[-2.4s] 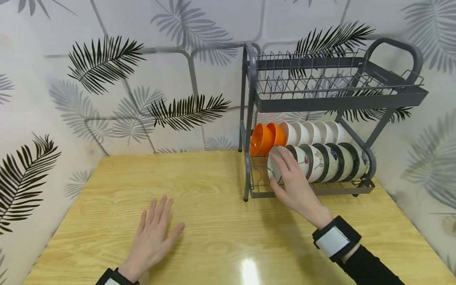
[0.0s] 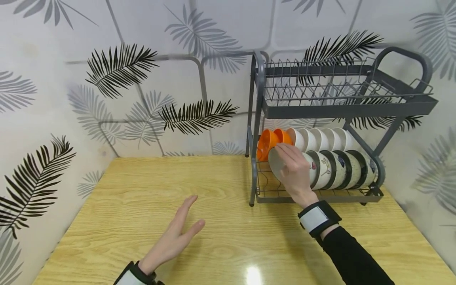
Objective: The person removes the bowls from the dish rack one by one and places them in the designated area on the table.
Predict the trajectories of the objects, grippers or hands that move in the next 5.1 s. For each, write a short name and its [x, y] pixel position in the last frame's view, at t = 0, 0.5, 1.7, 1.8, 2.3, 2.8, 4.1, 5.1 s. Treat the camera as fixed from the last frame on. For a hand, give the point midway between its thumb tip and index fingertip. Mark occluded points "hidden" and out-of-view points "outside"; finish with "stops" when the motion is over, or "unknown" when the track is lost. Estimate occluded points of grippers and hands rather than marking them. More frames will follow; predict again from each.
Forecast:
white ceramic bowl with dark rim: [284, 165] [285, 168] [256, 231] [253, 235] [251, 236] [230, 224] [195, 194] [189, 174]
left hand: [203, 201] [206, 195] [255, 252] [254, 253] [250, 255] [233, 239] [205, 207] [199, 185]
right hand: [279, 151] [296, 151] [255, 204] [252, 206] [251, 209] [258, 201] [263, 206] [294, 173]

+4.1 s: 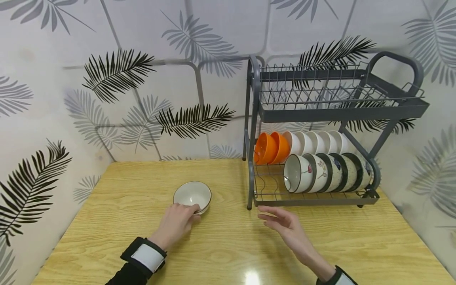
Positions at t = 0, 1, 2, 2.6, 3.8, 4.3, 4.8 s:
white ceramic bowl with dark rim: [192, 198] [186, 178] stops
white ceramic bowl with red flower pattern: [298, 173] [298, 173] [297, 173] [297, 173] [296, 169] [293, 173] [290, 181]
left hand: [203, 211] [196, 189] [196, 185] [200, 186] [206, 192] [205, 192] [209, 191]
right hand: [260, 209] [291, 175] [283, 160] [283, 159] [290, 156] [300, 156] [297, 164]

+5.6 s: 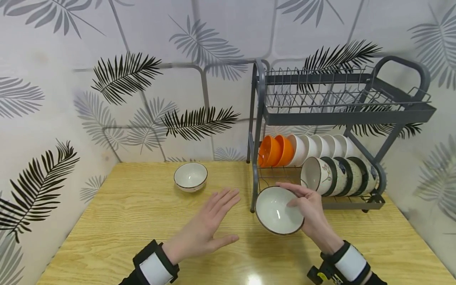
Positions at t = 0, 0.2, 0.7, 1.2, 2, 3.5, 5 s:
white ceramic bowl with red flower pattern: [280, 210] [274, 216] [264, 226] [259, 232] [257, 235] [222, 218] [214, 208]
left hand: [239, 211] [246, 223] [254, 241] [253, 251] [251, 251] [226, 233] [220, 221]
right hand: [279, 190] [273, 195] [262, 204] [258, 208] [256, 210] [260, 207] [258, 212]

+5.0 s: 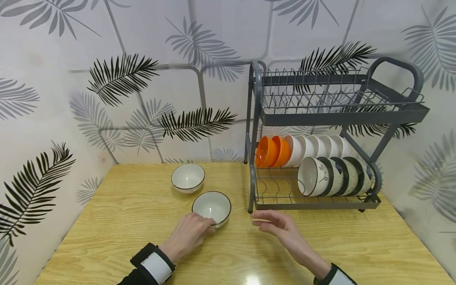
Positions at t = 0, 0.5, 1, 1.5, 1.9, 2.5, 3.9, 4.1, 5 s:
white ceramic bowl with red flower pattern: [212, 209] [206, 195] [187, 171] stops
left hand: [218, 222] [214, 209] [198, 183] [197, 185] [197, 185] [199, 189] unknown
right hand: [255, 212] [257, 212] [257, 213] [261, 213] [265, 211] [278, 200] [297, 173] [299, 171] [298, 160]

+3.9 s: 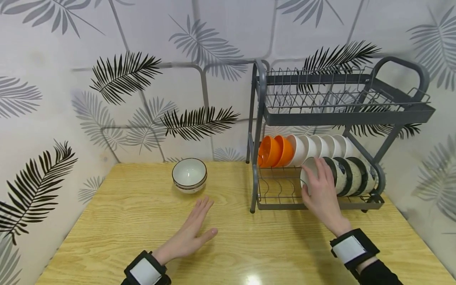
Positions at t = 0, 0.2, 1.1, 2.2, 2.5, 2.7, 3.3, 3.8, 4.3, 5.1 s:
cream ceramic bowl with floral pattern: [314, 176] [314, 176] [314, 176] [311, 173] [309, 173] [306, 176] [298, 189] [286, 204] [270, 225] [255, 238]
right hand: [300, 173] [302, 171] [301, 160] [298, 161] [303, 159] [308, 157] [301, 171] [283, 183] [263, 199] [248, 211]

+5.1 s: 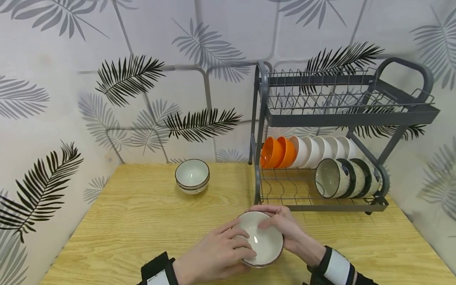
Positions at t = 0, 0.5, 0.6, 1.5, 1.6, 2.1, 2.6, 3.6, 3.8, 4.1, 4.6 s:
cream ceramic bowl with floral pattern: [258, 238] [255, 236] [255, 236] [218, 193] [209, 184] [192, 166] [191, 172] [190, 168] stops
left hand: [250, 254] [247, 252] [246, 251] [220, 210] [213, 201] [199, 180] [200, 183] [199, 181] stops
right hand: [251, 212] [252, 210] [252, 210] [265, 195] [266, 197] [270, 200] [273, 200] [272, 199] [276, 195] [287, 187] [307, 176]

